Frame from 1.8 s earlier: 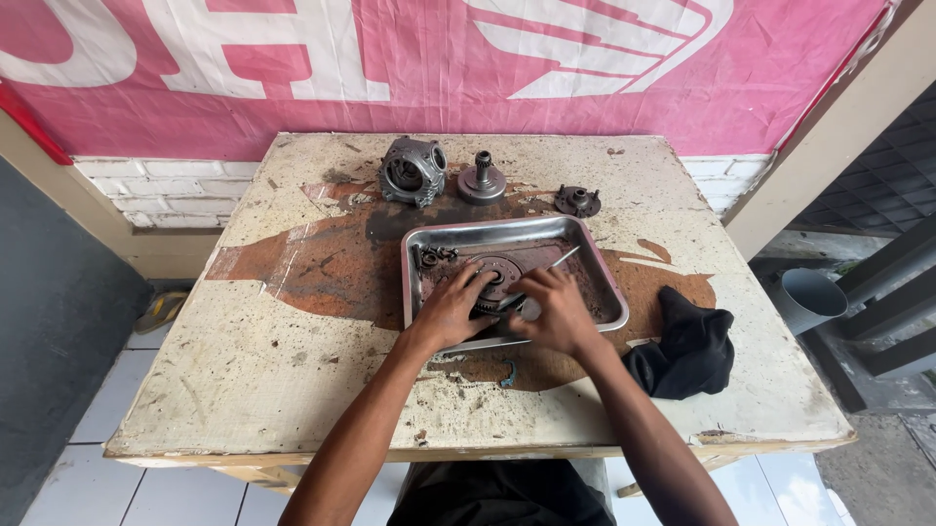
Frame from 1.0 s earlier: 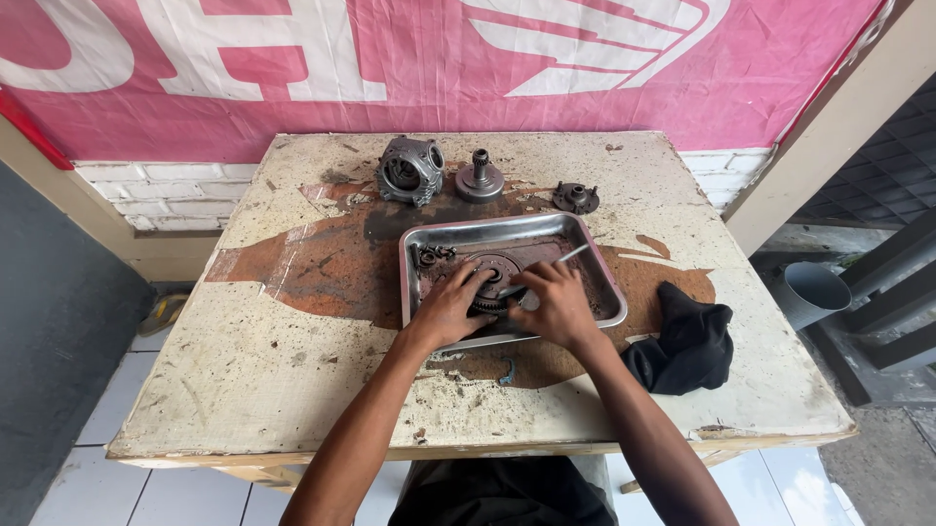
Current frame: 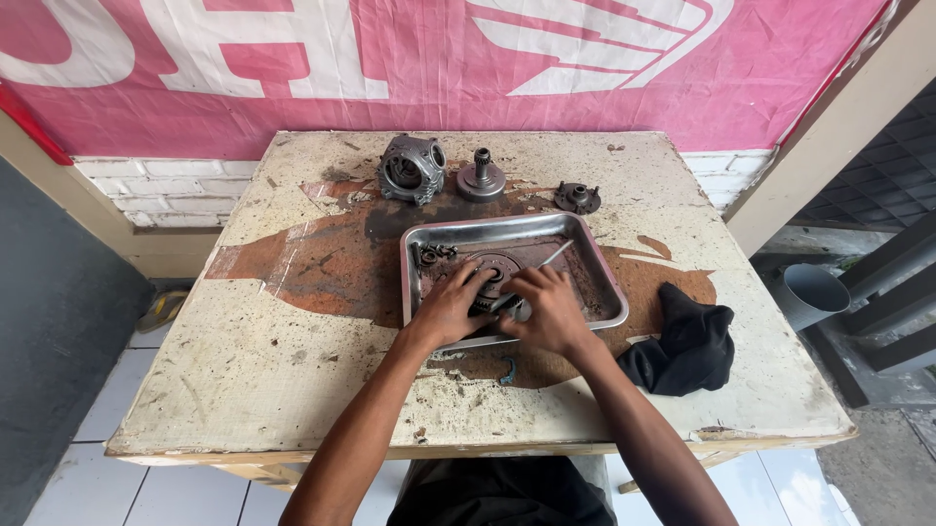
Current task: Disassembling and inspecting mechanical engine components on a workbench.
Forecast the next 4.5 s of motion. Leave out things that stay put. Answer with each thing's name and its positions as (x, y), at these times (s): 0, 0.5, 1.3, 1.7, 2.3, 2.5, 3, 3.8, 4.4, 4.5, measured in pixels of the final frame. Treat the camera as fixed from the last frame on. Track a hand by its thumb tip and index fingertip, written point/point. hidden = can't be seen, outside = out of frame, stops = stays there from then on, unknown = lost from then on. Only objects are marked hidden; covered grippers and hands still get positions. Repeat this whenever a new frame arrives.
right hand: (502, 320)/(502, 293) (495, 321)/(496, 298) (517, 305)/(520, 283) (502, 316)/(499, 293) (504, 312)/(504, 288) (508, 308)/(508, 288) (505, 307)/(511, 286) (494, 319)/(496, 298) (498, 318)/(497, 296) (508, 309)/(511, 287)

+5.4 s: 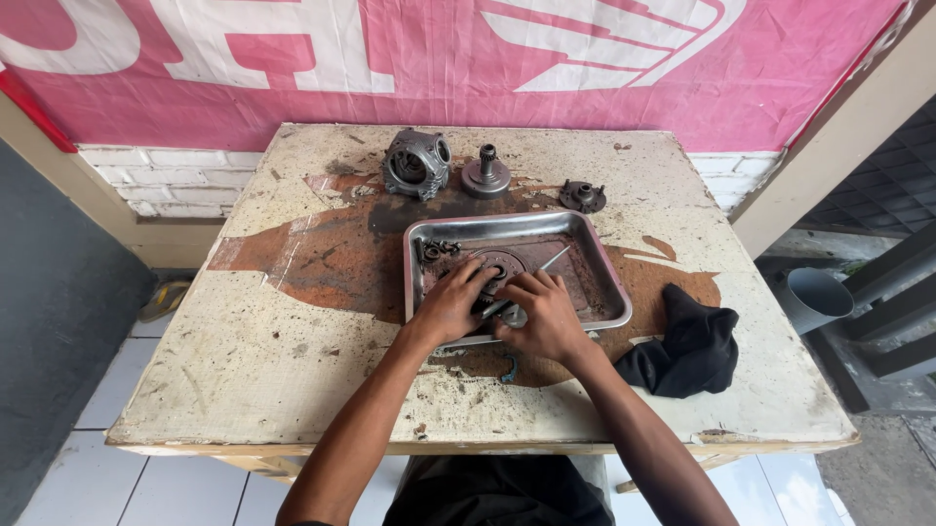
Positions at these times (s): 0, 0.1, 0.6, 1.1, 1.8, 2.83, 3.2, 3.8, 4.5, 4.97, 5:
thin metal hand tool with dark end: (525, 281) (537, 276) (532, 277) (528, 278) (553, 271) (541, 271) (528, 279) (536, 278) (552, 273) stops
right hand: (496, 323)/(497, 298) (506, 314)/(506, 290) (500, 316)/(501, 292) (496, 320)/(499, 295) (519, 302)/(527, 281) (507, 309)/(511, 283) (497, 316)/(500, 294) (502, 313)/(506, 292) (516, 300)/(523, 279) stops

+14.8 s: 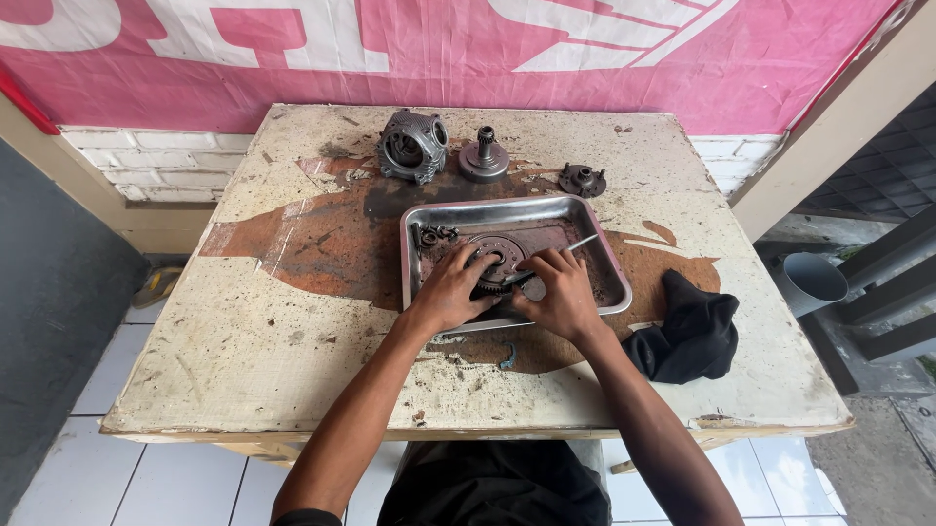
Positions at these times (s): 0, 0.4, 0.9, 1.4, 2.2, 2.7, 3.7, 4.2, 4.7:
thin metal hand tool with dark end: (550, 260) (540, 263) (543, 261) (546, 258) (520, 270) (525, 267) (525, 267) (530, 268) (535, 267)
right hand: (515, 291)/(520, 269) (507, 298)/(510, 273) (509, 298)/(513, 272) (510, 292)/(514, 266) (489, 311)/(492, 286) (495, 308)/(498, 283) (494, 310)/(497, 286) (499, 310)/(501, 285) (503, 306)/(502, 281)

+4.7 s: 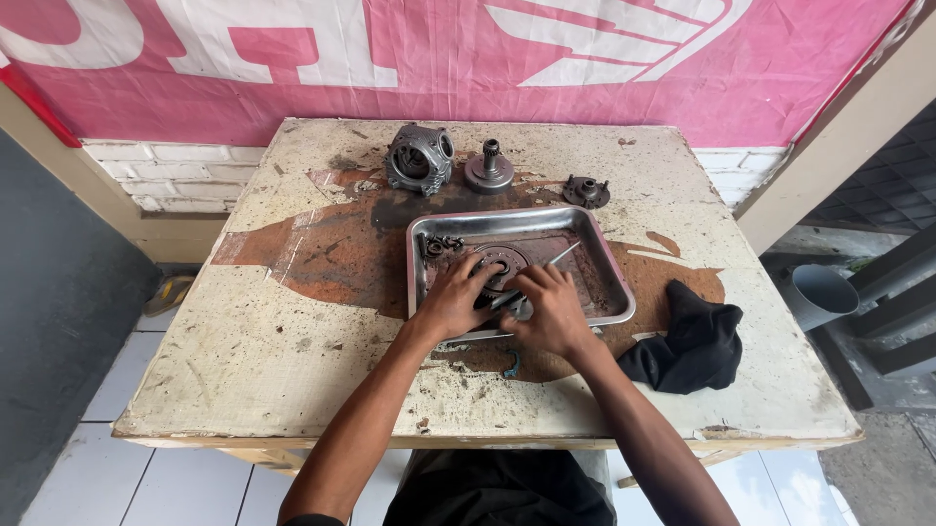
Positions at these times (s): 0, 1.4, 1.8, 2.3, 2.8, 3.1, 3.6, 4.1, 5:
thin metal hand tool with dark end: (535, 275) (538, 271) (530, 273) (529, 273) (523, 276) (545, 269) (545, 270) (554, 267) (525, 278)
right hand: (504, 314)/(503, 289) (506, 310)/(510, 288) (497, 315)/(499, 292) (494, 316)/(498, 291) (492, 321)/(495, 296) (513, 309)/(515, 285) (513, 311)/(514, 285) (520, 298)/(527, 276) (490, 313)/(492, 291)

